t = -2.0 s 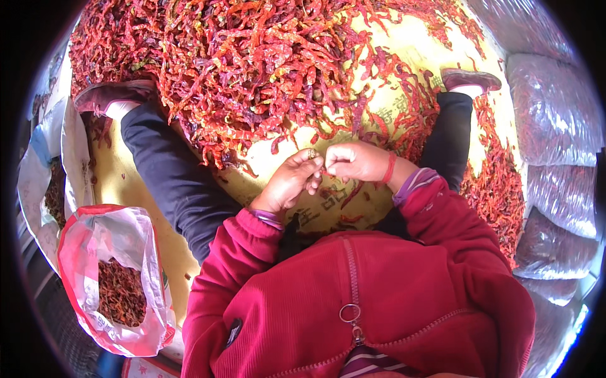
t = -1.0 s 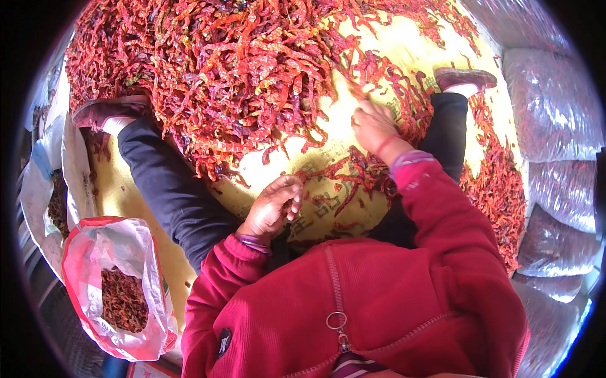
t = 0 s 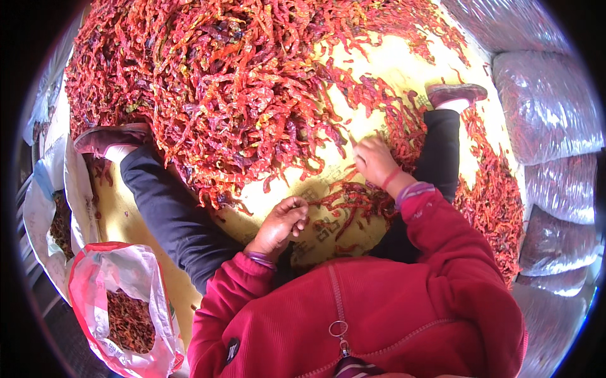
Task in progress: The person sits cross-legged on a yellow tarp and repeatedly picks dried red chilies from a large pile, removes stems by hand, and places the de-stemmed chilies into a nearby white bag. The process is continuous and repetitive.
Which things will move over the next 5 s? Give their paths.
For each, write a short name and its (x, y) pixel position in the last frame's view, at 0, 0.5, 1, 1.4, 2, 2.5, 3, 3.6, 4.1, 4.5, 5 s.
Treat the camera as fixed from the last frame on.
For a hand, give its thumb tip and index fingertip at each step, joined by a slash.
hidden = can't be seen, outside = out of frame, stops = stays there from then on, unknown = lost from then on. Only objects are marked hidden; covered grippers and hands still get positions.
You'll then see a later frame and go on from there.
left hand: (304, 209)/(306, 211) (296, 203)/(303, 214) (304, 203)/(310, 204) (296, 197)/(304, 201) (310, 204)/(312, 186) (311, 208)/(315, 212) (302, 199)/(308, 210) (304, 200)/(311, 206) (277, 185)/(286, 187) (289, 189)/(293, 187) (288, 187)/(292, 186)
right hand: (358, 152)/(357, 150) (349, 101)/(352, 95) (357, 140)/(358, 140) (329, 128)/(329, 128) (342, 155)/(340, 149) (316, 218)/(303, 201) (328, 76)/(317, 63) (336, 84)/(332, 83) (311, 116)/(303, 107) (326, 88)/(328, 87) (306, 123)/(306, 124)

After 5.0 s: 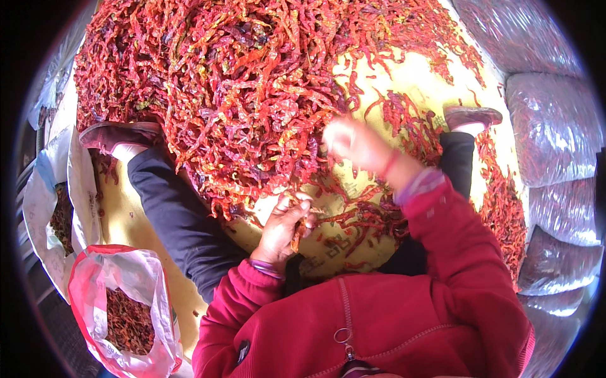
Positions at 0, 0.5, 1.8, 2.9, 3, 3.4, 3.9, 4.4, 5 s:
bunch of dried chili scraps and stems: (298, 231) (302, 237) (305, 239) (306, 235) (306, 235) (315, 237) (309, 235) (310, 235) (308, 239)
left hand: (305, 204)/(309, 203) (305, 208)/(306, 221) (303, 206)/(309, 219) (307, 205)/(318, 210) (311, 206)/(320, 211) (319, 212)/(326, 208) (312, 211)/(315, 214) (314, 213)/(315, 219) (311, 216)/(316, 217)
right hand: (329, 141)/(328, 141) (352, 105)/(357, 101) (345, 142)/(348, 119) (354, 107)/(353, 105) (366, 118)/(365, 118) (332, 222)/(335, 217) (378, 187)/(375, 183) (391, 131)/(394, 129) (412, 154)/(407, 148)

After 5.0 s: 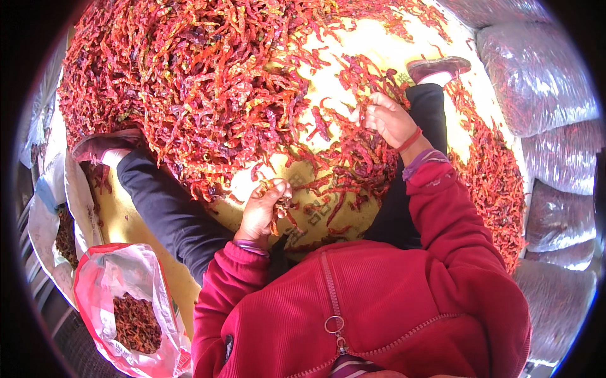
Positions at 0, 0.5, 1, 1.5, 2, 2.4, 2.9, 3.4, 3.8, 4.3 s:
bunch of dried chili scraps and stems: (281, 207) (298, 203) (296, 215) (291, 217) (289, 219) (316, 216) (282, 212) (272, 220) (304, 219) (291, 217)
pale orange dried chili: hidden hidden hidden hidden hidden hidden (311, 183) (322, 186) (309, 195) (313, 190)
left hand: (280, 184)/(286, 184) (310, 202)/(315, 195) (303, 198)/(307, 197) (292, 194)/(293, 198) (294, 198)/(295, 198) (326, 200)/(330, 191) (284, 189)/(295, 197) (270, 194)/(281, 197) (307, 193)/(318, 197) (299, 200)/(299, 192)
right hand: (369, 108)/(362, 104) (318, 203)/(318, 199) (313, 208)/(308, 200) (374, 126)/(374, 127) (378, 123)/(378, 124) (337, 187)/(339, 185) (330, 170)/(317, 160) (334, 187)/(330, 179) (325, 189)/(320, 188) (388, 111)/(389, 111)

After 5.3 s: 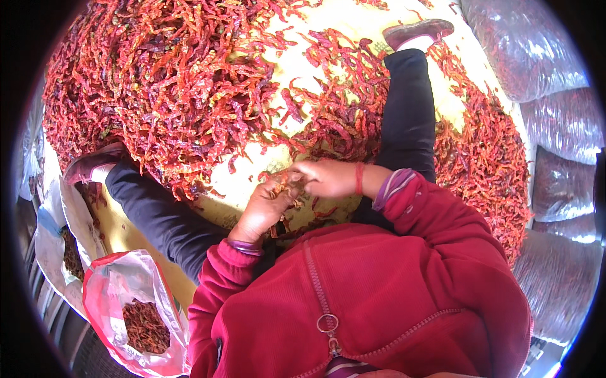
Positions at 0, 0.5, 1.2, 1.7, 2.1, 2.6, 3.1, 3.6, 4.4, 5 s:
bunch of dried chili scraps and stems: (287, 196) (285, 202) (285, 219) (275, 216) (254, 212) (261, 203) (259, 203) (257, 202) stops
left hand: (296, 190)/(300, 182) (289, 202)/(292, 196) (291, 200)/(295, 206) (284, 202)/(286, 202) (252, 184)/(256, 186) (261, 180)/(267, 182) (261, 182)/(262, 185) (262, 180)/(268, 173) (255, 176)/(261, 175) (255, 179)/(260, 177)
right hand: (307, 182)/(290, 168) (302, 204)/(307, 202) (300, 212)/(303, 207) (292, 205)/(294, 198) (292, 141)/(272, 126) (317, 100)/(304, 88) (282, 89)/(287, 85) (295, 110)/(297, 112) (324, 109)/(317, 107) (268, 66)/(267, 61)

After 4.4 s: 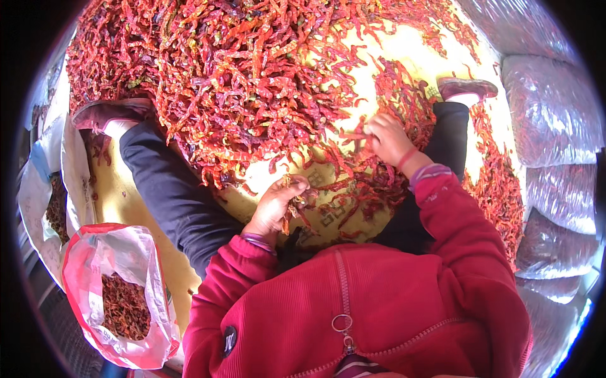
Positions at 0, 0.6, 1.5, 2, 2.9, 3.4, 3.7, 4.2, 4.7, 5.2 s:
bunch of dried chili scraps and stems: (294, 203) (294, 206) (294, 208) (296, 205) (297, 191) (292, 191) (294, 189) (302, 202) (302, 204) (293, 204)
left hand: (302, 183)/(306, 183) (301, 187)/(305, 186) (301, 187)/(306, 192) (302, 187)/(306, 188) (300, 171)/(303, 163) (287, 166)/(289, 158) (298, 175)/(302, 168) (313, 197)/(314, 198) (314, 200)/(316, 202) (299, 180)/(302, 181)
right hand: (376, 136)/(370, 132) (338, 77)/(338, 71) (324, 74)/(326, 74) (326, 75)/(329, 73) (310, 168)/(315, 165) (302, 172)/(299, 171) (304, 163)/(307, 159) (318, 190)/(322, 191) (325, 197)/(330, 195) (316, 167)/(315, 167)

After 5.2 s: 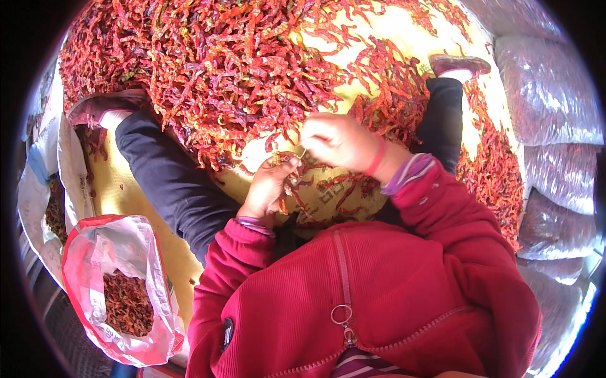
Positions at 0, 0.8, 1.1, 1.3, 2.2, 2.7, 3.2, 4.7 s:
left hand: (294, 158)/(298, 159) (302, 162)/(304, 160) (302, 159)/(303, 158) (298, 158)/(301, 155) (104, 273)/(103, 270) (102, 244)/(102, 238) (310, 160)/(319, 166) (318, 180)/(322, 180)
right hand: (311, 141)/(309, 141) (348, 91)/(350, 94) (357, 98)/(357, 101) (338, 113)/(338, 115) (313, 81)/(317, 78) (367, 104)/(361, 104) (316, 177)/(316, 173) (331, 110)/(334, 104)

